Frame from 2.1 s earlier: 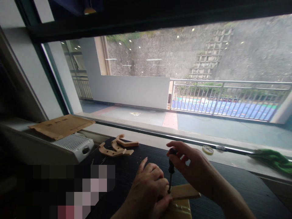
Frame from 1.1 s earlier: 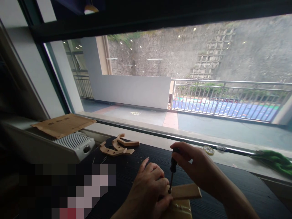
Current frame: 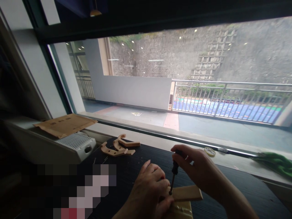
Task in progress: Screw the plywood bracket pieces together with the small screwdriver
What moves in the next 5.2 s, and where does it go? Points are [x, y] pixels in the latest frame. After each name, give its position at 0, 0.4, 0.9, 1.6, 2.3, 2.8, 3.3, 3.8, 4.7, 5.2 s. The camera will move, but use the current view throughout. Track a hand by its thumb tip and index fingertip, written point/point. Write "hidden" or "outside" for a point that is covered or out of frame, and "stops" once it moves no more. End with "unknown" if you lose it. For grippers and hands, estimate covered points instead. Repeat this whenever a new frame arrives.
small black-handled screwdriver: [175, 170] [173, 172] [174, 173] [173, 173] [172, 178] [170, 188] [172, 190] [171, 186] [173, 180] [173, 178]
curved plywood hook bracket: [178, 194] [178, 194] [178, 194] [178, 195] [168, 194] [163, 194] stops
left hand: [173, 200]/[168, 196] [173, 202]/[167, 197] [172, 199]/[167, 196] [173, 203]/[168, 198] [153, 207]/[162, 189] [155, 207]/[162, 193] [155, 210]/[165, 193] [157, 209]/[166, 194] [156, 206]/[165, 193] [156, 206]/[165, 193]
right hand: [173, 155]/[169, 153] [175, 159]/[167, 153] [174, 161]/[166, 155] [172, 161]/[166, 157] [170, 172]/[174, 177] [173, 186]/[175, 194] [180, 195]/[178, 200] [179, 183]/[178, 193] [180, 181]/[175, 184] [181, 182]/[177, 184]

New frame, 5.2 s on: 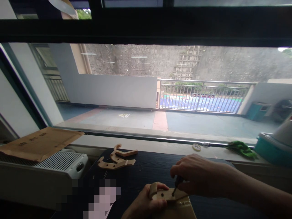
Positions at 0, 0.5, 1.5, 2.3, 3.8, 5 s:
left hand: [165, 207]/[170, 193] [166, 208]/[170, 194] [165, 207]/[170, 194] [166, 206]/[170, 193] [165, 199]/[164, 190] [164, 200]/[165, 183]
right hand: [184, 183]/[181, 186] [184, 183]/[182, 186] [185, 182]/[180, 183] [185, 179]/[185, 187] [182, 177]/[182, 185] [172, 170]/[170, 170]

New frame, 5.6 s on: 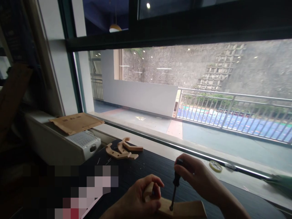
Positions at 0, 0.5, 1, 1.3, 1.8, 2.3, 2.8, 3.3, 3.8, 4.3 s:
small black-handled screwdriver: [176, 182] [178, 185] [175, 189] [177, 207] outside outside outside outside outside outside
curved plywood hook bracket: [172, 208] [172, 209] [165, 211] [176, 215] outside outside outside outside outside outside
taped cardboard box: [176, 217] [176, 217] [176, 217] [176, 217] outside outside [165, 213] [170, 217] outside [180, 210]
left hand: [159, 207]/[163, 189] [156, 209]/[162, 182] outside/[163, 200] unknown
right hand: [174, 166]/[177, 172] [177, 173]/[180, 178] [175, 179]/[175, 180] [180, 211]/[178, 204] outside outside outside outside outside outside

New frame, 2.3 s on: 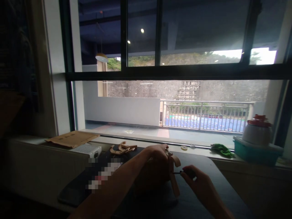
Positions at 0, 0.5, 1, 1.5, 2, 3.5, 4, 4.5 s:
small black-handled screwdriver: [185, 173] [183, 183] [192, 185] [179, 170] [169, 173] [163, 163] [169, 162] [162, 160]
curved plywood hook bracket: [173, 175] [171, 176] [171, 152] [158, 157] [148, 177] [151, 180] [152, 175] [153, 177]
taped cardboard box: [154, 173] [154, 170] [156, 166] [170, 163] [161, 163] [166, 164] [165, 165] [168, 165]
left hand: [167, 162]/[169, 152] [166, 170]/[170, 154] [162, 147]/[161, 138] [154, 173]/[151, 154] [153, 166]/[146, 152] [153, 155]/[155, 153] [149, 154]/[153, 160] unknown
right hand: [183, 174]/[182, 174] [186, 189]/[182, 183] [192, 191]/[190, 183] [175, 168]/[177, 165] [168, 178]/[168, 170] [161, 169]/[158, 164] [169, 156]/[169, 159] [159, 153]/[160, 157]

